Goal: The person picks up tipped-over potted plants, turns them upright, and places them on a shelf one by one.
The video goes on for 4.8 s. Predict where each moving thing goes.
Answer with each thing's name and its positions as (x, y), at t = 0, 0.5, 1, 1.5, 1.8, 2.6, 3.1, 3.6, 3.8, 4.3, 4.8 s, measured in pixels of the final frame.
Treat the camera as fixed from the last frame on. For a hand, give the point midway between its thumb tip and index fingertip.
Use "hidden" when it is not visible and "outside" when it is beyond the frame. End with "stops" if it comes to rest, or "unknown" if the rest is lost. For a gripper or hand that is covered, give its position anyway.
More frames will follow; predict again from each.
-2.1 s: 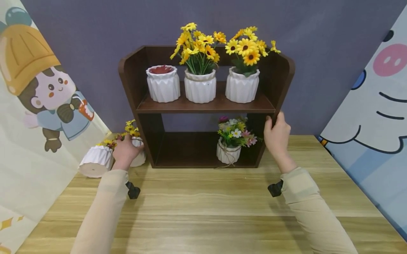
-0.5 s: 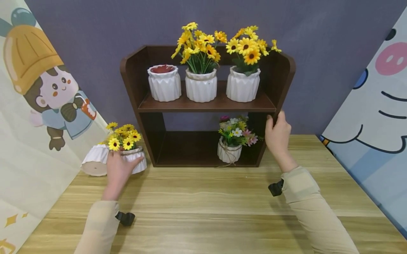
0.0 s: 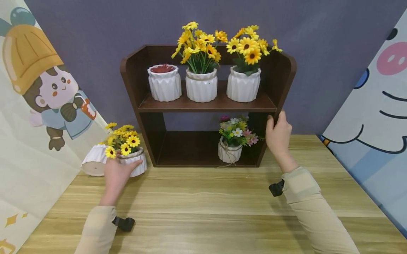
white pot with yellow sunflowers: (132, 157) (132, 159) (133, 162) (136, 165) (137, 166) (138, 167) (138, 167) (138, 167) (138, 167) (141, 169) (147, 170)
left hand: (130, 157) (132, 160) (132, 164) (134, 170) (131, 170) (127, 172) (128, 168) (129, 167) (131, 167) (133, 167) (140, 167)

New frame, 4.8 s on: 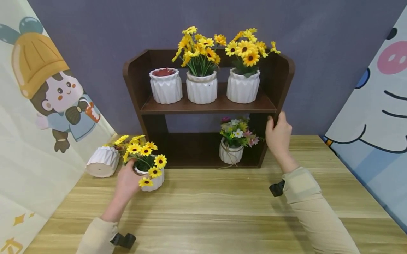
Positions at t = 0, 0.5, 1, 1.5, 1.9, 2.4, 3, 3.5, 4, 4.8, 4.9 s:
white pot with yellow sunflowers: (149, 171) (155, 175) (155, 175) (155, 175) (153, 173) (147, 171) (148, 171) (141, 165) (140, 163) (138, 169) (138, 171)
left hand: (142, 168) (148, 175) (142, 173) (146, 178) (143, 173) (123, 177) (146, 182) (139, 170) (136, 162) (135, 167) (135, 168)

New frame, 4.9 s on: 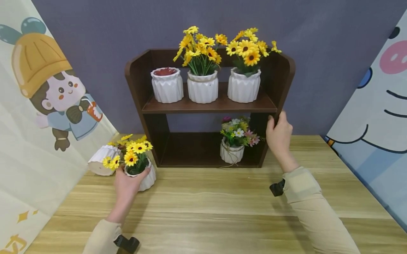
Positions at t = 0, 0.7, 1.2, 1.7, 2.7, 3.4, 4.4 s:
white pot with yellow sunflowers: (139, 170) (162, 171) (179, 164) (193, 155) (205, 144) stops
left hand: (136, 167) (161, 168) (178, 159) (193, 151) (206, 139) (208, 140) (177, 158)

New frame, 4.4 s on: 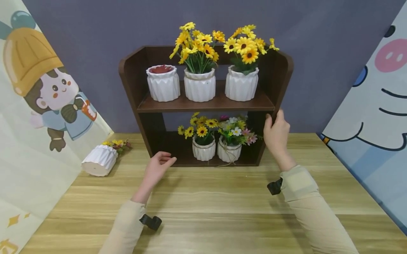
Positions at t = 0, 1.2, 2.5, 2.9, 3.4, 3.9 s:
white pot with yellow and dark pink flowers: (101, 158) (103, 158) (105, 156) (109, 155) stops
left hand: (174, 157) (114, 143) (103, 151) (106, 157) (102, 152) (104, 151)

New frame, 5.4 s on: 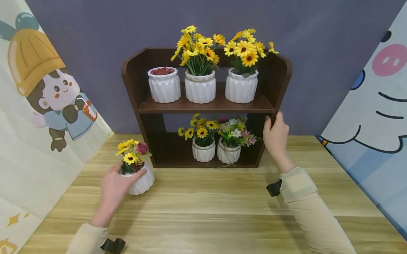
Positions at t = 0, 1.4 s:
white pot with yellow and dark pink flowers: (137, 174) (177, 150)
left hand: (133, 167) (176, 144)

